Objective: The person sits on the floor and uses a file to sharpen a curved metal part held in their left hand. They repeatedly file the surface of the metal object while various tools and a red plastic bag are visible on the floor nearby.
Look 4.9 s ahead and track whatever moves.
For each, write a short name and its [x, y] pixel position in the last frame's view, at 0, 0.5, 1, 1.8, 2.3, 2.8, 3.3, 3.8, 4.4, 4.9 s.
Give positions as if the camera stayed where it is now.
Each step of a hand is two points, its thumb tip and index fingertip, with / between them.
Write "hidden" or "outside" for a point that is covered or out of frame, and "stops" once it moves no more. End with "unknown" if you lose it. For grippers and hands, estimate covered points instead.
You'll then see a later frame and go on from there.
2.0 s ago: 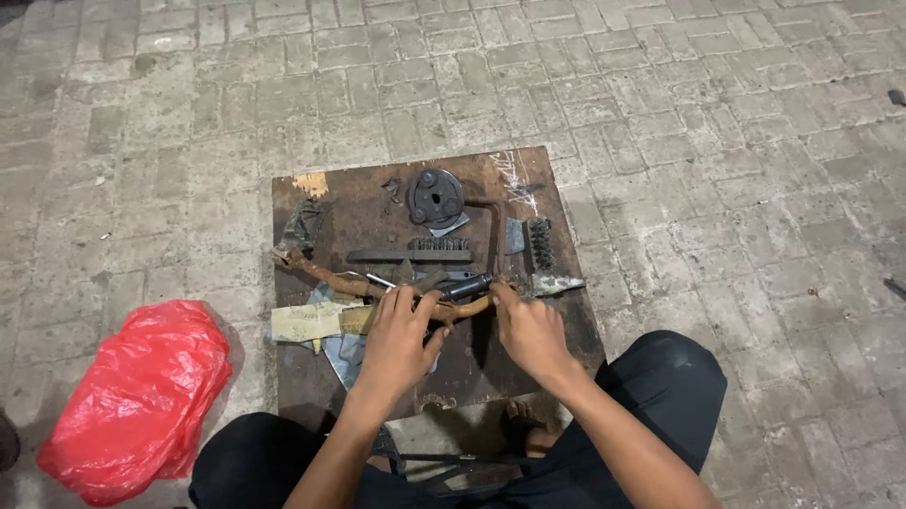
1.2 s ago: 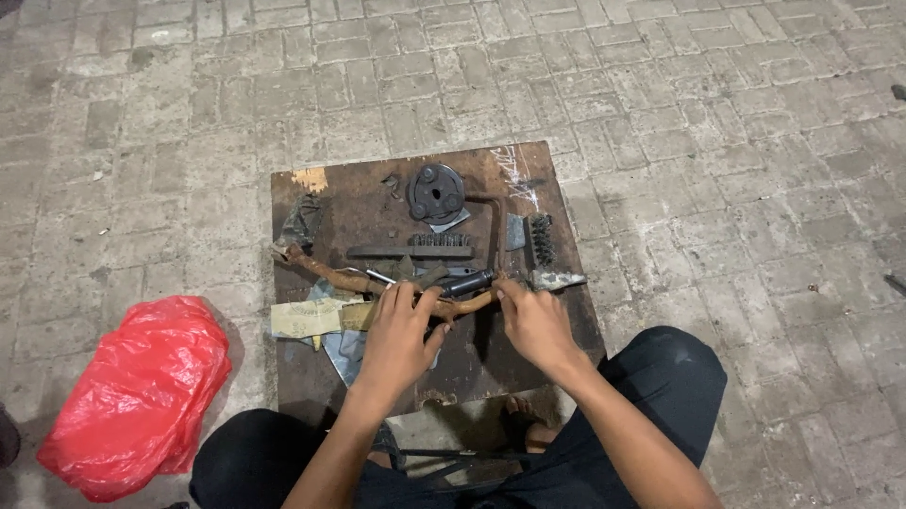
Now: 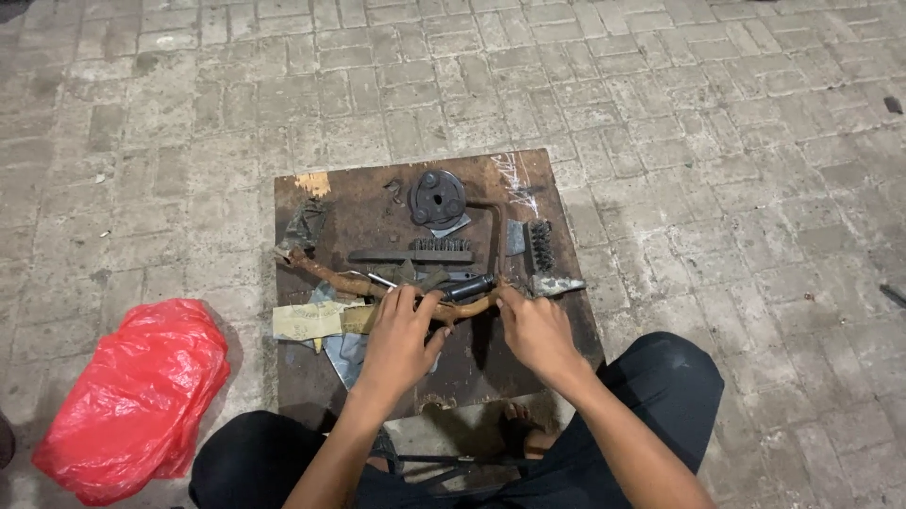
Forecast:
small dark file: [503, 284] [501, 284] [500, 282] [498, 285] [498, 286] [497, 288] [527, 298] [524, 285] [501, 283] [500, 283]
right hand: [507, 302]/[502, 300] [505, 302]/[500, 296] [504, 298]/[498, 294] [502, 299]/[496, 295] [499, 302]/[493, 297] [503, 301]/[496, 297] [518, 293]/[501, 287] [533, 272]/[513, 268] [507, 299]/[498, 294] [506, 300]/[502, 300]

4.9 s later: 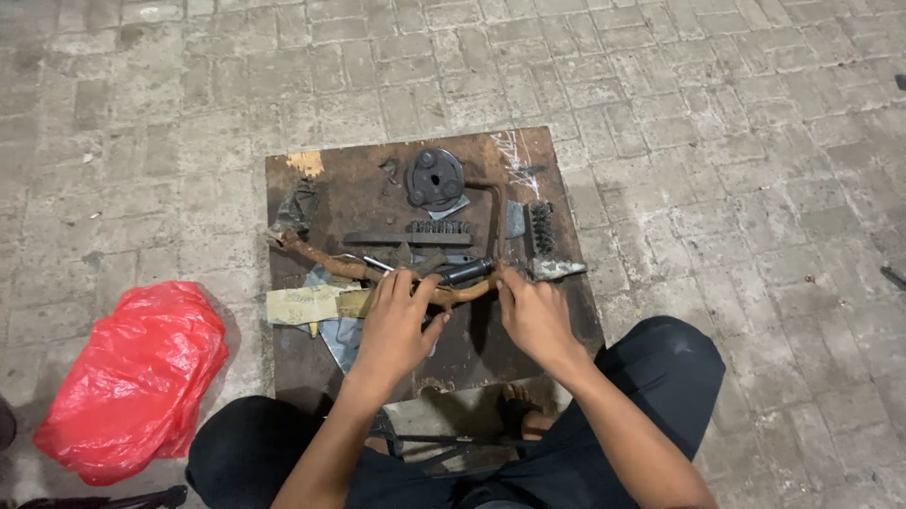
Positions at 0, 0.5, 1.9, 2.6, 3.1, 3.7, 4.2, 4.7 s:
right hand: [507, 285]/[503, 286] [504, 289]/[498, 287] [505, 283]/[505, 293] [520, 294]/[510, 292] [529, 280]/[517, 278] [507, 284]/[505, 280] [508, 279]/[506, 284] [516, 279]/[511, 284]

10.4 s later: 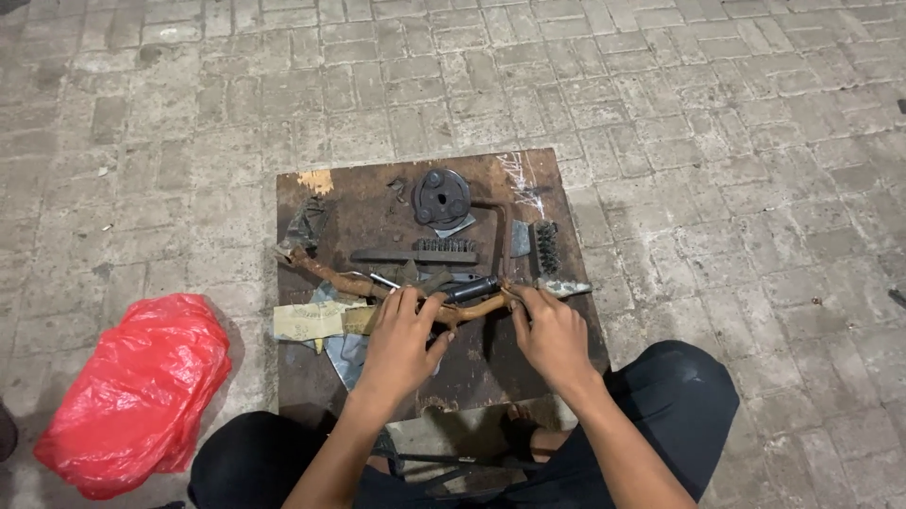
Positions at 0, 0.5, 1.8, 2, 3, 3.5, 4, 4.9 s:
small dark file: [512, 297] [510, 297] [461, 302] stops
right hand: [522, 303]/[517, 291] [518, 309]/[515, 292] [466, 312]/[460, 295] [466, 323]/[460, 303] [468, 320]/[458, 304] [472, 326]/[463, 310] [472, 326]/[461, 309] [467, 319]/[461, 303]

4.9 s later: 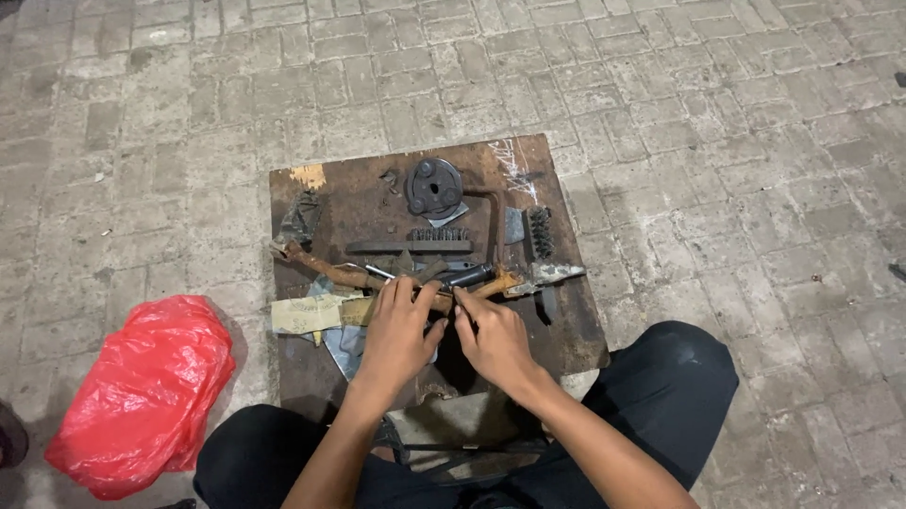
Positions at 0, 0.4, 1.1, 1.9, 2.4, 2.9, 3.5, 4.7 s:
small dark file: [457, 298] [456, 298] [458, 299] [481, 303] [456, 291] [460, 299] [452, 290] [451, 294]
right hand: [462, 308]/[456, 292] [460, 307]/[454, 290] [466, 312]/[456, 294] [494, 308]/[474, 300] [461, 299]/[453, 286] [468, 307]/[458, 299] [464, 292]/[454, 298] [452, 310]/[452, 282]

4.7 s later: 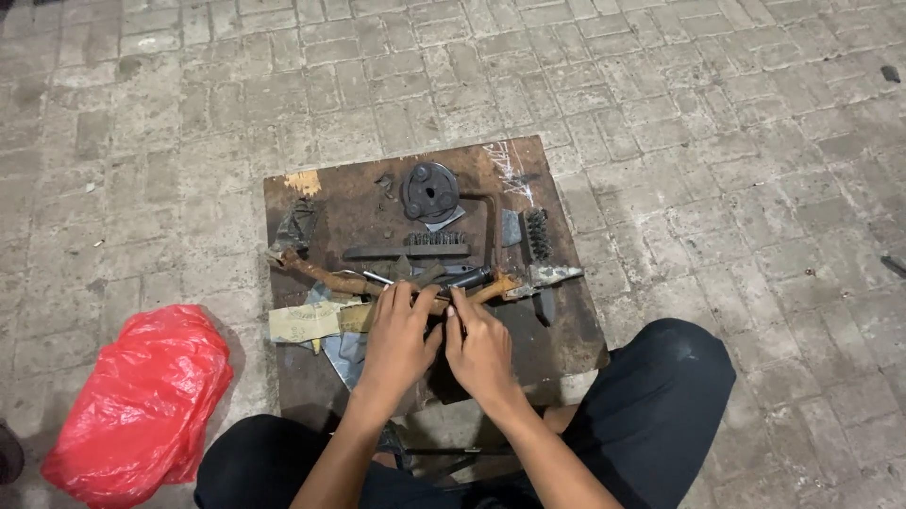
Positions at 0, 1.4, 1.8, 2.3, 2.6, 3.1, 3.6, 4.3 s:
right hand: [454, 313]/[453, 285] [451, 323]/[459, 292] [458, 319]/[458, 290] [459, 322]/[459, 293] [463, 319]/[457, 293] [472, 322]/[462, 304] [482, 313]/[468, 311] [485, 302]/[471, 299]

